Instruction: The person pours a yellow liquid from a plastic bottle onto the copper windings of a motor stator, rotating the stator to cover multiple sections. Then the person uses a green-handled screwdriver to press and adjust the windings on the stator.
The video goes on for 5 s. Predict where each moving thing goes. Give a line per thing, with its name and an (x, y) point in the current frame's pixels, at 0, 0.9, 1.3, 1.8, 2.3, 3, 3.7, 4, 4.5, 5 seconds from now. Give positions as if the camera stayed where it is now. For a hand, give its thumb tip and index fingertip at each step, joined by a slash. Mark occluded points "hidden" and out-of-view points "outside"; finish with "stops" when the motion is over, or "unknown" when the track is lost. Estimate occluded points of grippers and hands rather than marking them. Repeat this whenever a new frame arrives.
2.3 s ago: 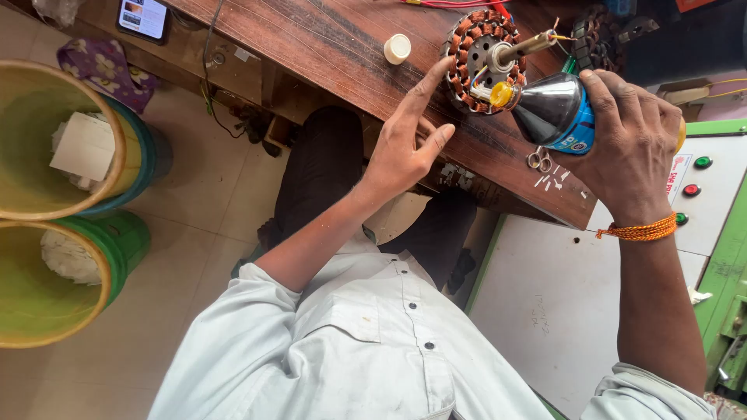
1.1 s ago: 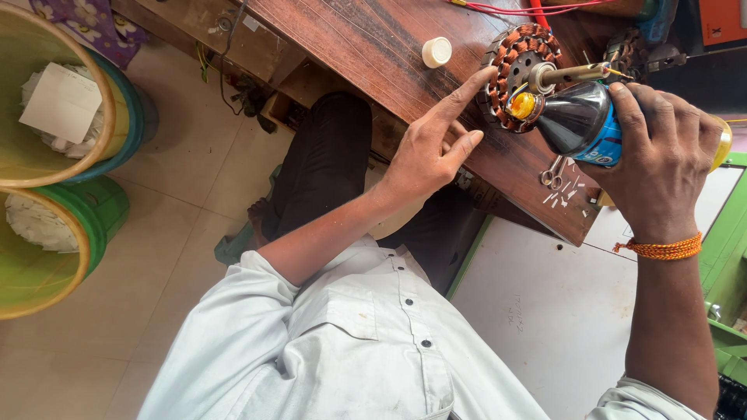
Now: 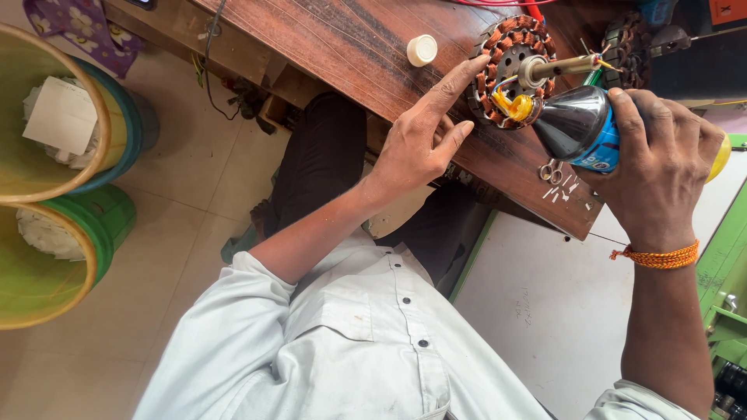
plastic bottle with blue label: (612, 132) (600, 134) (600, 131) (594, 134) (594, 144) (608, 142) (616, 134) (616, 131) (621, 126) (624, 120)
left hand: (467, 132)/(475, 59) (469, 136)/(485, 64) (471, 116)/(478, 53) (460, 109)/(466, 50) (463, 106)/(463, 48) (463, 106)/(462, 48) (445, 98)/(423, 45) (432, 94)/(421, 34) (415, 104)/(413, 50) (415, 104)/(409, 29)
right hand: (582, 159)/(619, 113) (561, 157)/(606, 107) (559, 159)/(609, 109) (546, 165)/(604, 114) (572, 163)/(602, 122) (571, 167)/(616, 123) (563, 165)/(626, 112) (571, 158)/(625, 110) (581, 153)/(630, 106) (598, 142)/(633, 97)

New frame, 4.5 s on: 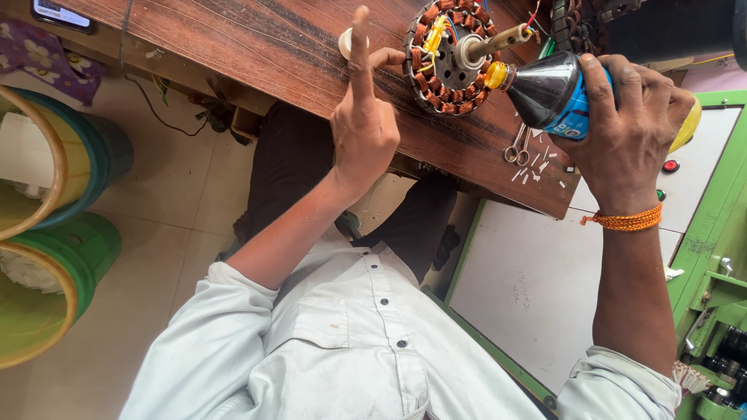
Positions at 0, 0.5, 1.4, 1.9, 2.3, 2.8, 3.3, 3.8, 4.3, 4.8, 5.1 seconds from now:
plastic bottle with blue label: (586, 98) (588, 91) (594, 79) (593, 86) (589, 70) (586, 85) (585, 95) (586, 98) (583, 101) stops
left hand: (372, 100)/(350, 45) (371, 100)/(342, 24) (372, 88)/(343, 30) (375, 91)/(360, 20) (378, 91)/(357, 19) (381, 91)/(368, 30) (381, 97)/(365, 17) (386, 94)/(380, 28) (396, 88)/(386, 34) (400, 91)/(387, 36) (400, 92)/(393, 31)
right hand: (551, 130)/(590, 76) (567, 117)/(592, 66) (570, 104)/(599, 53) (556, 107)/(601, 56) (550, 98)/(595, 43) (552, 112)/(592, 57) (555, 118)/(590, 65) (553, 127)/(588, 71) (554, 131)/(586, 75) (537, 142)/(582, 78) (545, 140)/(584, 77)

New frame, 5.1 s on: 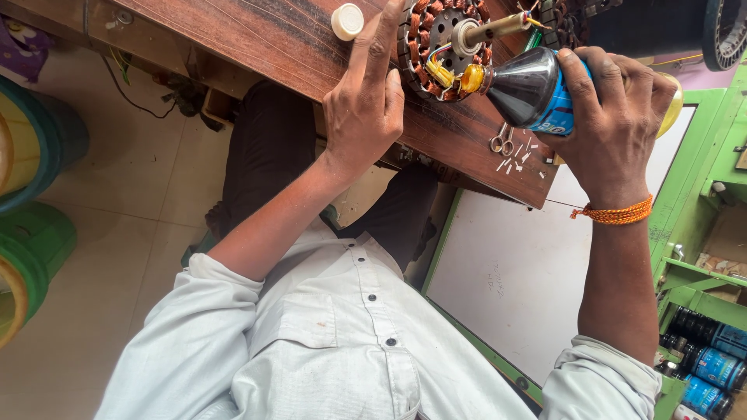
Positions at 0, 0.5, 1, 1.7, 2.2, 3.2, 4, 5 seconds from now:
plastic bottle with blue label: (563, 93) (572, 89) (573, 83) (580, 59) (580, 50) (570, 91) (566, 99) (564, 103)
left hand: (388, 77)/(387, 11) (385, 68)/(358, 8) (370, 77)/(360, 25) (369, 78)/outside (370, 83)/(355, 2) (371, 65)/outside (377, 60)/outside (378, 56)/outside
right hand: (527, 131)/(568, 69) (546, 121)/(576, 67) (542, 106)/(577, 58) (551, 90)/(584, 32) (553, 80)/(585, 19) (537, 116)/(576, 61) (524, 134)/(572, 69) (532, 142)/(567, 77)

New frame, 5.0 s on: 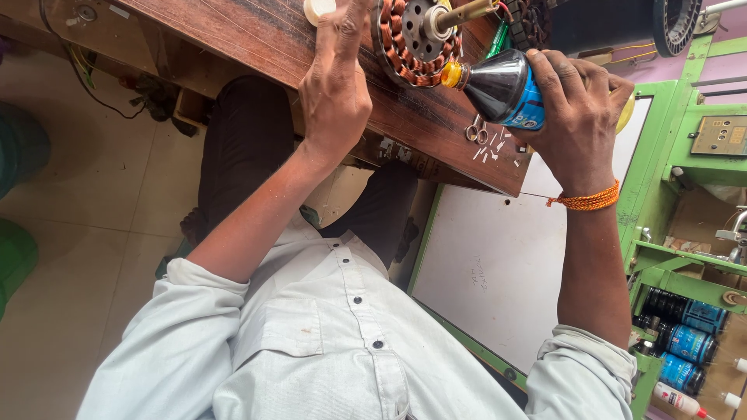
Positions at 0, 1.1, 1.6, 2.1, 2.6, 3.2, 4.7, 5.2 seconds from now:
left hand: (353, 48)/outside (350, 46)/outside (351, 45)/outside (359, 44)/outside (357, 40)/outside (358, 40)/outside (363, 42)/outside (368, 40)/outside

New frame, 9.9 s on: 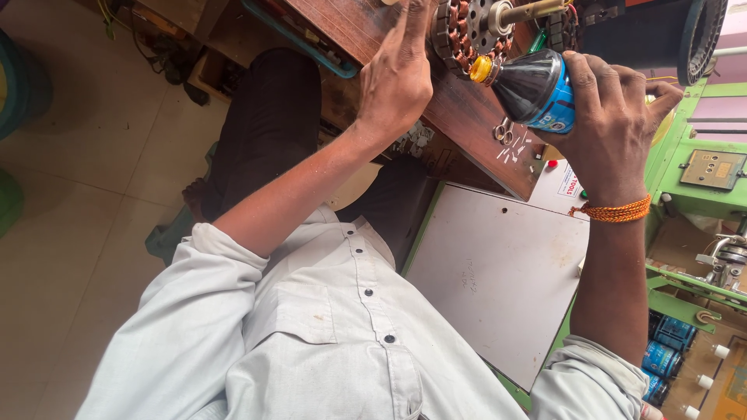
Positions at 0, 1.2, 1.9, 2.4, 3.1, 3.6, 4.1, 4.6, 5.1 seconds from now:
plastic bottle with blue label: (565, 94) (566, 87) (567, 88) (558, 114) (549, 195) (512, 163) (494, 160) (476, 166) (474, 166)
left hand: (427, 27)/outside (420, 31)/outside (415, 46)/outside (416, 37)/outside (372, 66)/(393, 9) (373, 64)/outside (360, 62)/outside (356, 53)/(369, 17) outside
right hand: (530, 130)/(574, 71) (529, 128)/(576, 57) (529, 129)/(576, 60) (522, 144)/(569, 85) (539, 210)/(563, 194) (498, 178)/(531, 170) (481, 180)/(514, 174) (461, 187)/(493, 180) (459, 189)/(494, 180)

